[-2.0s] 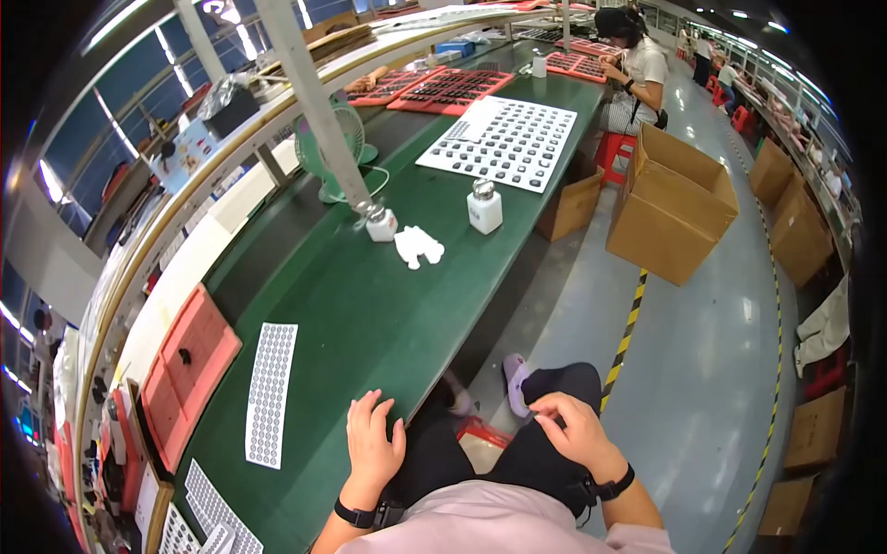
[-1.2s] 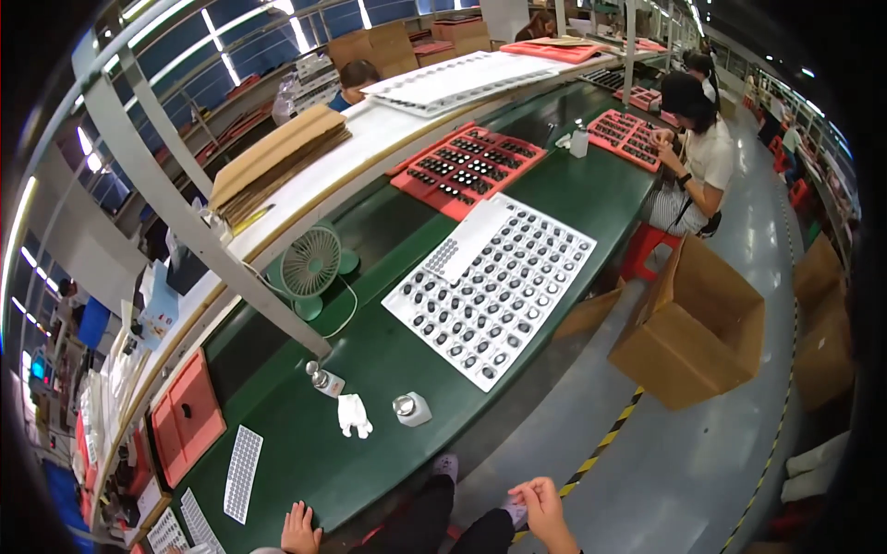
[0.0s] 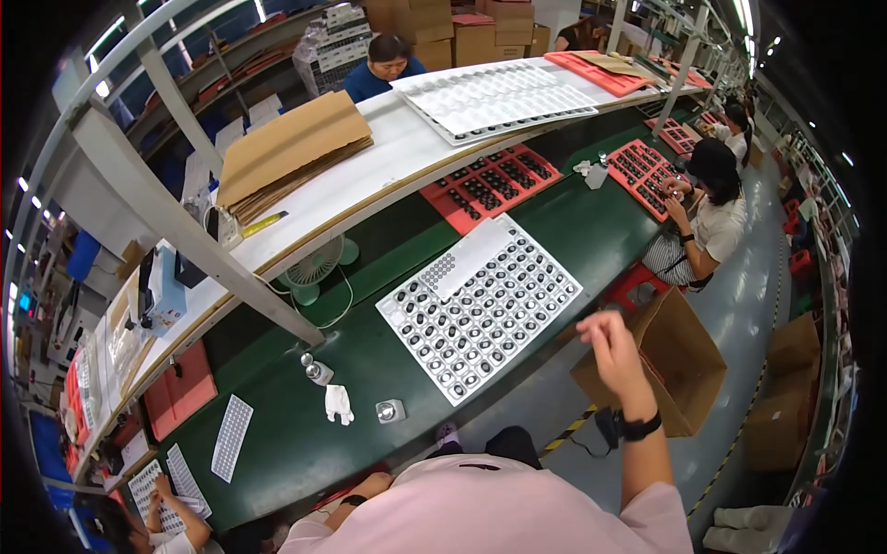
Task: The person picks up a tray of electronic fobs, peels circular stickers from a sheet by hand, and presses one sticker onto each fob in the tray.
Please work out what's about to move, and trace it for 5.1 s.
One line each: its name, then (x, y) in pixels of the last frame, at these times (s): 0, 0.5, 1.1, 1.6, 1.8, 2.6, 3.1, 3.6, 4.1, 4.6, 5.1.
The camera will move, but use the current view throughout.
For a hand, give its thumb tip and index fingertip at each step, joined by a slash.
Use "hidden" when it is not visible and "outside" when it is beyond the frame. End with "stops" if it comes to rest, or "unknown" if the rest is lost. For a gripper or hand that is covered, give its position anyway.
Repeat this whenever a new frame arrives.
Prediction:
empty white plastic tray: (496, 96) (504, 95) (511, 60) (522, 42) (522, 42) (516, 63) (525, 90) stops
left hand: (392, 482)/(390, 481) (387, 506)/(388, 509) (421, 519)/(424, 518) (419, 499)/(421, 504) (420, 498)/(422, 503) (433, 492)/(438, 497) (440, 496)/(445, 500) (450, 500)/(455, 501) stops
right hand: (594, 328)/(589, 328) (538, 142)/(533, 131) (527, 76)/(526, 72) (556, 64)/(550, 58) (557, 66)/(553, 62) (548, 83)/(543, 75) (532, 116)/(524, 105) (454, 146)/(447, 144) (450, 129)/(447, 133) (451, 138)/(452, 139) (461, 156)/(455, 150)

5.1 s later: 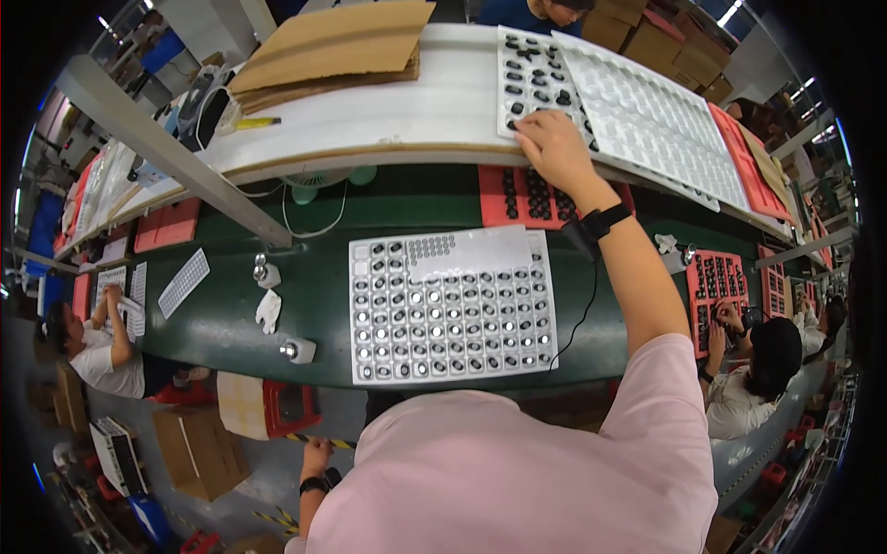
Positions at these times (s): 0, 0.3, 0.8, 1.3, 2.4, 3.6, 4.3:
left hand: (325, 439)/(328, 444) (317, 391)/(316, 393) (352, 327)/(346, 326) (354, 317)/(357, 319) (351, 299)/(347, 302) (338, 322)/(341, 322) (333, 319)/(339, 319)
right hand: (523, 137)/(521, 125) (533, 175)/(531, 162) (556, 308)/(558, 303) (559, 311)/(556, 312) (552, 297)/(546, 299) (560, 302)/(553, 297) (561, 304)/(552, 300)

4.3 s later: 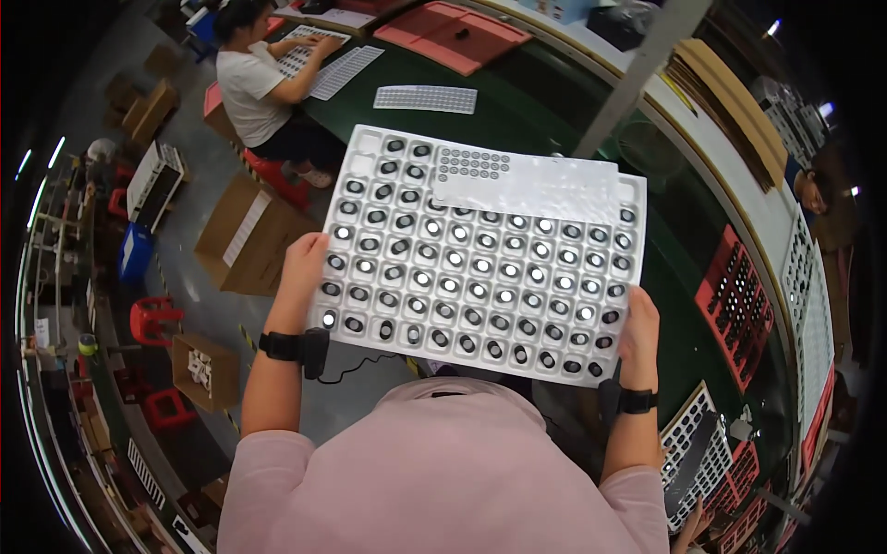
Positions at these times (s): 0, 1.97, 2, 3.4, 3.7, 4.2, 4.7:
white tray filled with black fobs: (482, 259) (483, 237) (482, 237) (502, 237) (509, 248) (496, 241) (480, 244)
left hand: (324, 237)/(333, 242) (348, 207)/(349, 213) (344, 207)/(345, 213) (342, 189)/(352, 201) (333, 190)/(346, 202) (322, 192)/(334, 203) (318, 192)/(330, 206)
right hand: (632, 289)/(620, 282) (609, 278)/(609, 276) (605, 279)/(605, 277) (610, 298)/(634, 280) (616, 306)/(638, 287) (619, 315)/(635, 293) outside

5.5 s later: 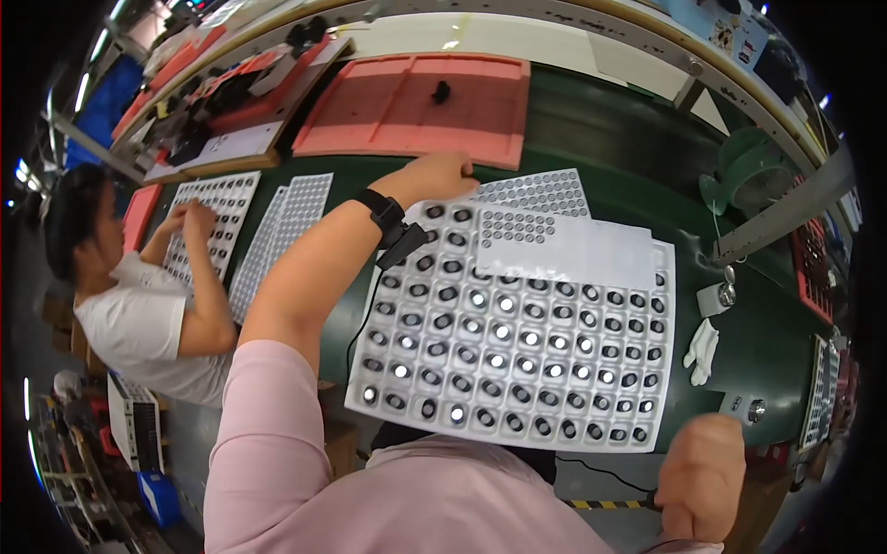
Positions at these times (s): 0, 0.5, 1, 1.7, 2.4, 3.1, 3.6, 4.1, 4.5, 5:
mostly used sticker sheet: (568, 249) (568, 249) (560, 256) (549, 251) (538, 253) (523, 387) (495, 460) (495, 461) (501, 473) (513, 470)
full sheet of round stickers: (529, 194) (499, 191) stops
left hand: (473, 174)/(464, 174) (478, 170)/(476, 165) (484, 225)/(483, 209) (487, 224)/(488, 208) (494, 218)/(496, 208) (395, 374)/(400, 361) (403, 448)/(403, 446) (404, 443)/(404, 441) (404, 455)/(407, 449) (406, 468)/(412, 456)
right hand: (661, 489)/(653, 502) (672, 353)/(668, 352) (676, 378)/(670, 386) (612, 258)/(607, 236) (579, 250)/(582, 224) (645, 426)/(654, 422) (566, 474)/(574, 472) (566, 463)/(574, 461) (581, 467)/(591, 459) (596, 453)/(608, 443)

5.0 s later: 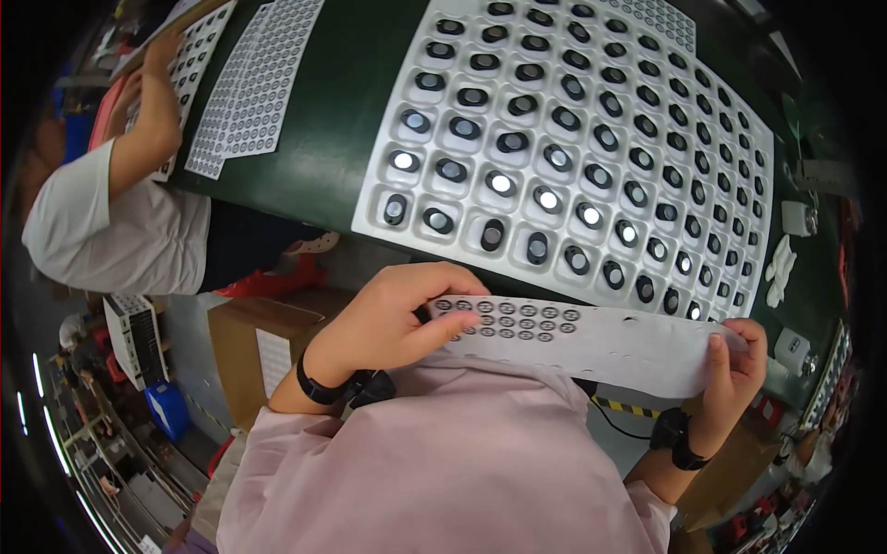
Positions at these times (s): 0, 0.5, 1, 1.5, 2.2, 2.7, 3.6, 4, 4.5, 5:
mostly used sticker sheet: (585, 343) (672, 301) (673, 311) (676, 317) (680, 325) (683, 327) (694, 342) (693, 344) (694, 346) (708, 358)
left hand: (468, 320)/(482, 299) (388, 217)/(379, 202) (384, 219)/(392, 198) (436, 230)/(447, 214) (472, 239)/(490, 230) (478, 244)/(485, 223) (521, 252)/(546, 235) (563, 263)/(589, 245) (599, 277)/(621, 261) (644, 293)/(678, 271)
right hand: (711, 338)/(724, 328) (773, 319)/(777, 310) (777, 337)/(780, 327) unknown

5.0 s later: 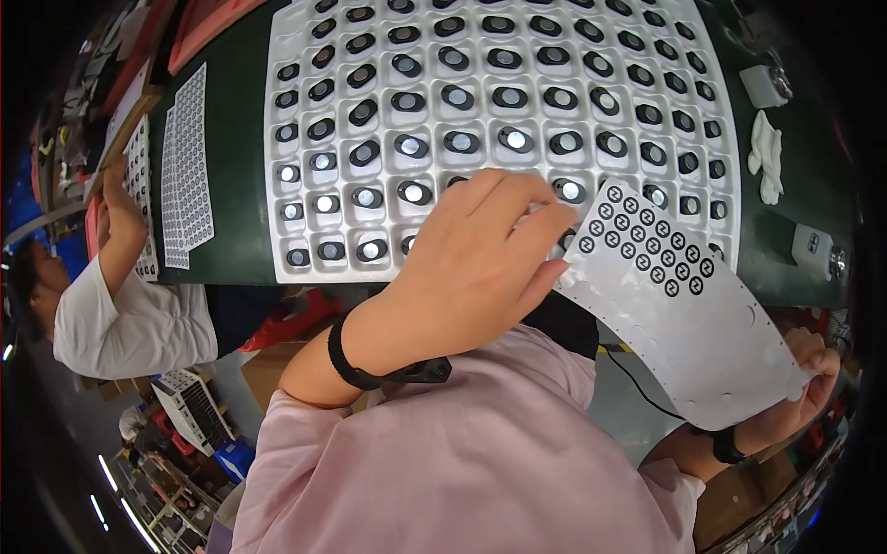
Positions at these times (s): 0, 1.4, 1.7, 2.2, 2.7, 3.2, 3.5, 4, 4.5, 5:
mostly used sticker sheet: (682, 301) (581, 494) (530, 360) (405, 374) (379, 347) stops
left hand: (542, 263)/(568, 227) (476, 412)/(500, 396) (429, 368)/(429, 342) (399, 371)/(394, 348) (371, 354)/(370, 338) (365, 348)/(367, 342) (369, 348)/(374, 338) (367, 351)/(374, 340) (366, 349)/(374, 343) (362, 335)/(366, 345)
right hand: (797, 370)/(805, 360) (691, 549)/(700, 550) (685, 351)/(697, 340) (408, 359)/(390, 358) (387, 338)/(374, 333) (386, 338)/(377, 333) (390, 343)/(380, 336) (388, 345)/(379, 340) stops

